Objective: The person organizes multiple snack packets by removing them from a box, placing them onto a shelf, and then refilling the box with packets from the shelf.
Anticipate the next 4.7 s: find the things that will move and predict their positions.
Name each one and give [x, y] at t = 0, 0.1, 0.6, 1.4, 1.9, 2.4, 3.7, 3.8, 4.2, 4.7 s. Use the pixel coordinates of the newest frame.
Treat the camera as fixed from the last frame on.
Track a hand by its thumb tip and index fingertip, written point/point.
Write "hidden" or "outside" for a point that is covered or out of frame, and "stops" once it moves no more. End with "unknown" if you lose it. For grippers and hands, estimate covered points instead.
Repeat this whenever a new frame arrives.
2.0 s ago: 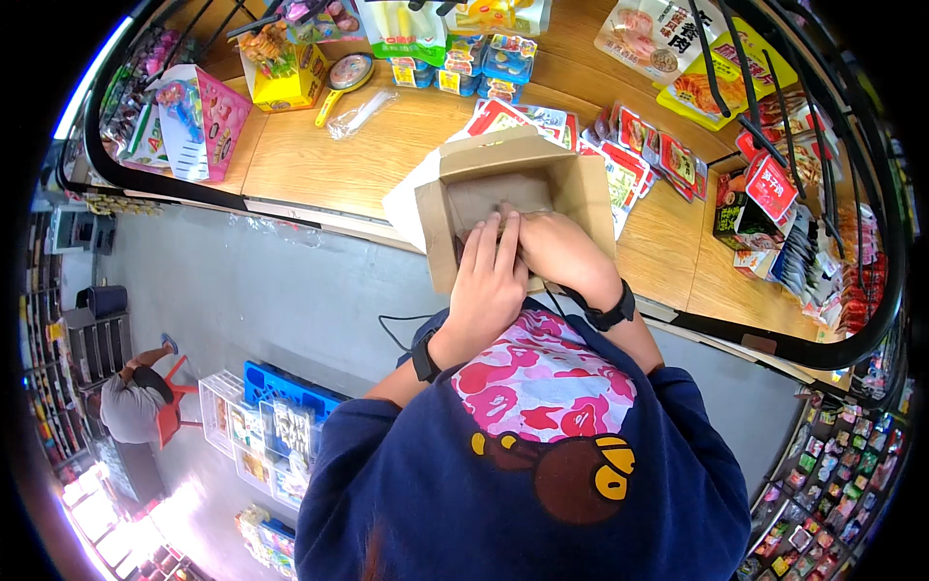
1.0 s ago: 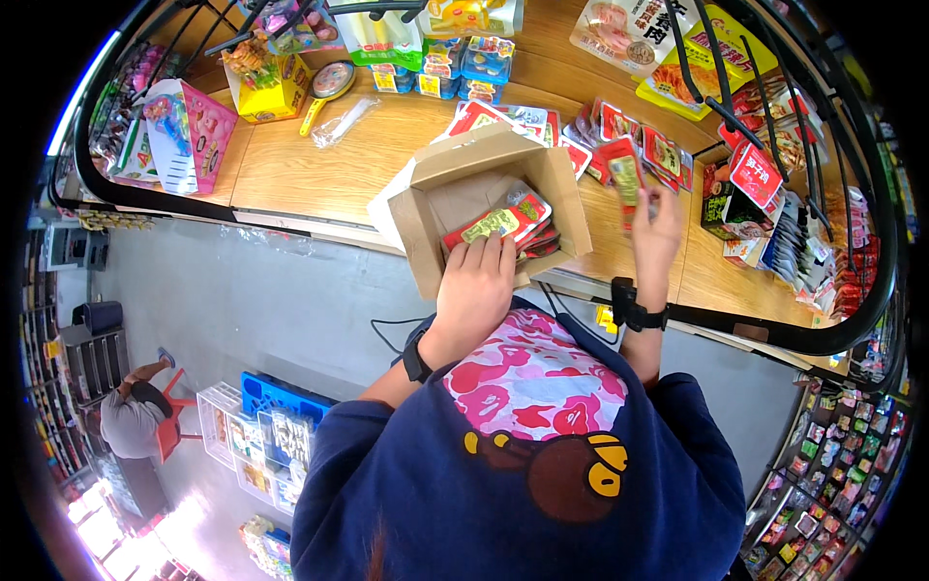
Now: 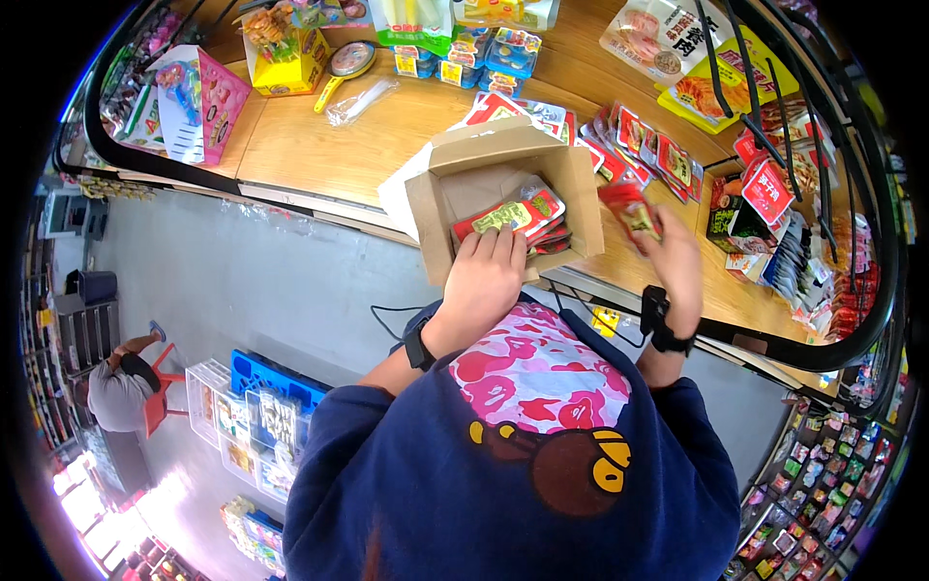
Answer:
first bunch of red snack packets: [633, 216] [679, 200] [500, 201] [496, 213] [494, 219] [513, 210] stops
second bunch of red snack packets: [607, 160] [607, 160] [607, 160] [607, 160] [607, 160] [609, 164] [636, 225] [633, 224] [620, 221] [630, 237]
left hand: [509, 272]/[517, 228] [509, 271]/[517, 228] [508, 265]/[512, 236] [507, 250]/[507, 226] [508, 255]/[509, 224] [510, 262]/[525, 215] stops
right hand: [635, 234]/[651, 208] [662, 224]/[678, 199] [528, 207]/[505, 184] [503, 210]/[513, 213] [528, 201]/[515, 184] [609, 179]/[619, 176] [652, 224]/[667, 214] [643, 236]/[654, 226] [634, 230]/[617, 187] [649, 232]/[645, 216]

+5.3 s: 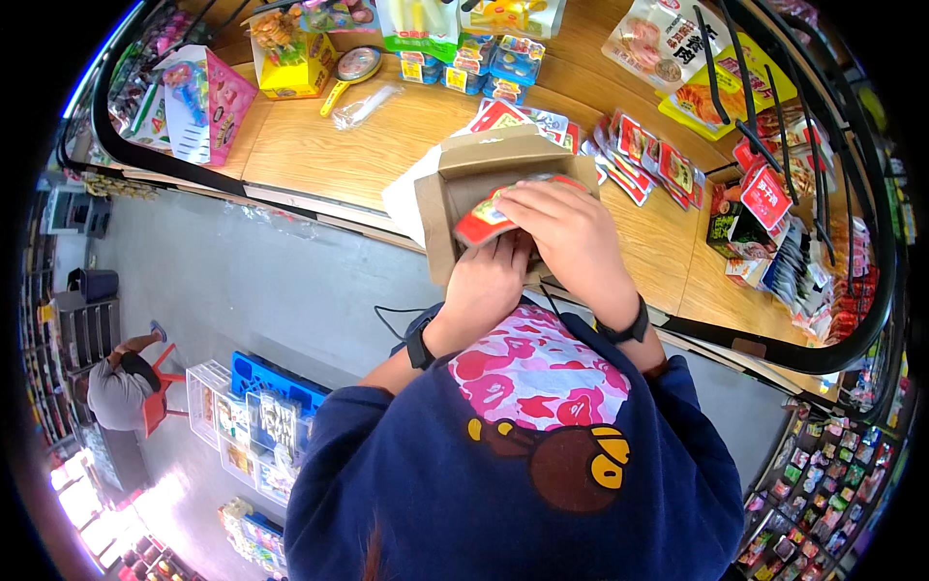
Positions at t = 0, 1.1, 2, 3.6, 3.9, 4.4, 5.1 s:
third bunch of red snack packets: [676, 171] [676, 171] [676, 171] [635, 197] [660, 185] [660, 178] [633, 228]
left hand: [517, 260]/[524, 229] [513, 256]/[510, 231] [507, 268]/[508, 231] [502, 275]/[512, 229] stops
right hand: [526, 224]/[513, 202] [492, 197]/[522, 221] [527, 204]/[520, 179] [632, 220]/[657, 208] [659, 202]/[673, 195] [658, 192]/[661, 180] [666, 230]/[667, 223]

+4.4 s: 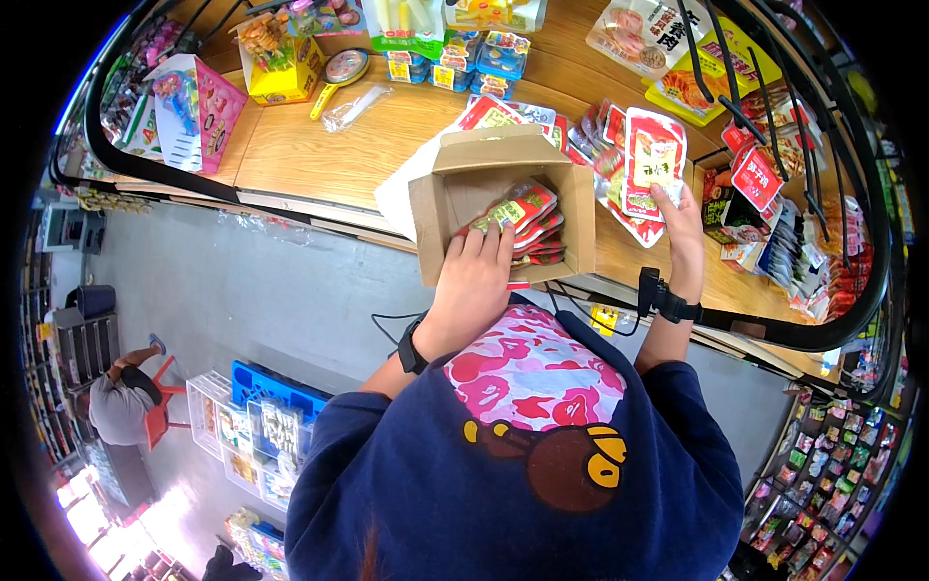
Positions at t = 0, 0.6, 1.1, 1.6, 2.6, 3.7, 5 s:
third bunch of red snack packets: [652, 167] [627, 218] [610, 222] [613, 227] [643, 254] [679, 193] [496, 199]
right hand: [651, 180]/[653, 169] [660, 218]/[661, 211] [611, 190]/[605, 183] [619, 224]/[599, 188] [655, 268]/[651, 230] [665, 227]/[684, 197] [531, 202]/[513, 182]

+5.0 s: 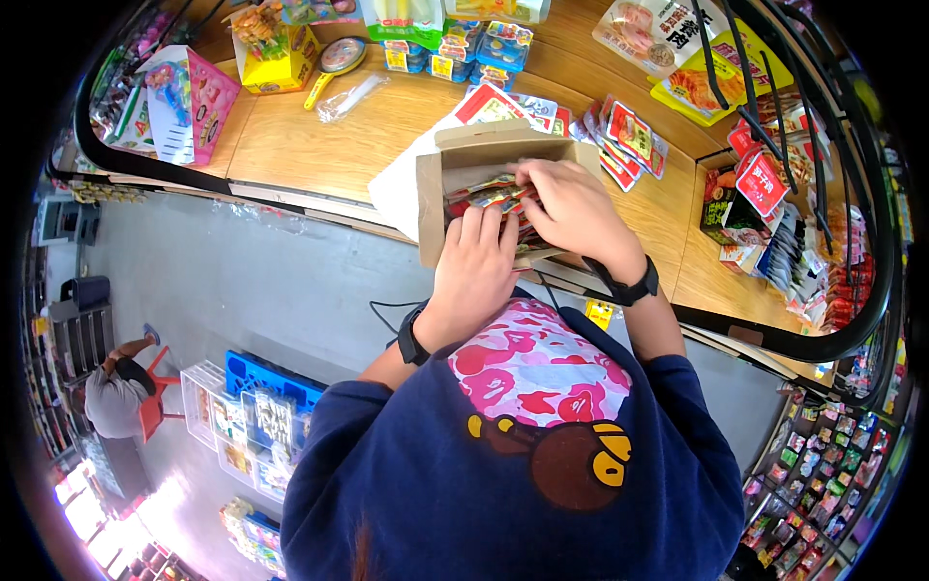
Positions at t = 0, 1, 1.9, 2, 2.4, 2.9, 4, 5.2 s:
fourth bunch of red snack packets: [630, 131] [630, 131] [630, 131] [630, 131] [630, 131] [630, 134] [620, 161] [623, 162]
right hand: [530, 198]/[511, 177] [491, 179]/[509, 198] [490, 182]/[509, 182] [489, 182]/[509, 176] [514, 163]/[518, 151] [640, 156]/[642, 129] [647, 169]/[621, 157] [618, 163]/[627, 109]

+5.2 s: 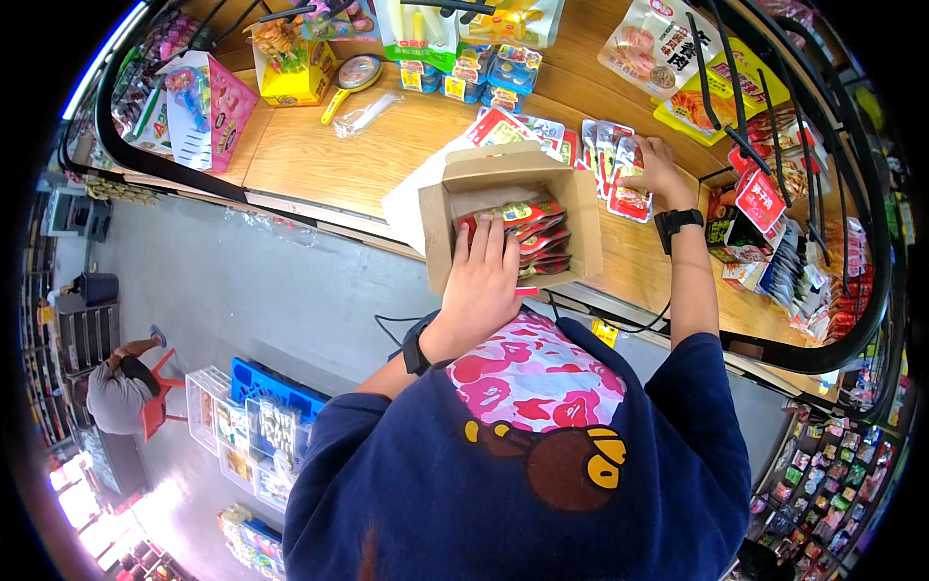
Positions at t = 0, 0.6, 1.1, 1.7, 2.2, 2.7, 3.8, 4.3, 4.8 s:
fourth bunch of red snack packets: [629, 182] [621, 193] [624, 222] [625, 245] [635, 221] [655, 199] [501, 203] [488, 209] [479, 212]
right hand: [624, 183]/[633, 130] [617, 184]/[646, 161] [631, 227]/[634, 179] [629, 255]/[639, 227] [639, 235]/[657, 219] [655, 219]/[674, 201] [541, 206]/[525, 184] [507, 211]/[513, 198] [502, 209]/[509, 207]

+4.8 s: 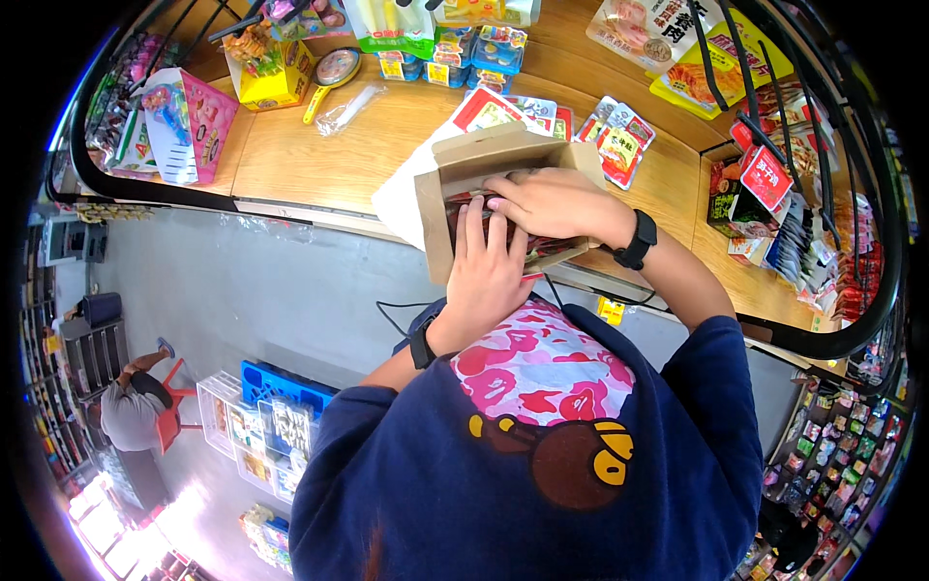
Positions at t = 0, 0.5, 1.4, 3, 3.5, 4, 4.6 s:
fourth bunch of red snack packets: [473, 200] [480, 200] [491, 199] [498, 197] hidden hidden hidden
fifth bunch of red snack packets: [615, 142] [615, 142] [615, 142] [663, 146] [476, 231] [488, 200] [488, 190]
right hand: [497, 196]/[504, 193] [502, 193]/[504, 194] [524, 185]/[507, 163] [668, 170]/[687, 152] [538, 226]/[505, 197] [542, 199]/[514, 170] [539, 186]/[515, 160]

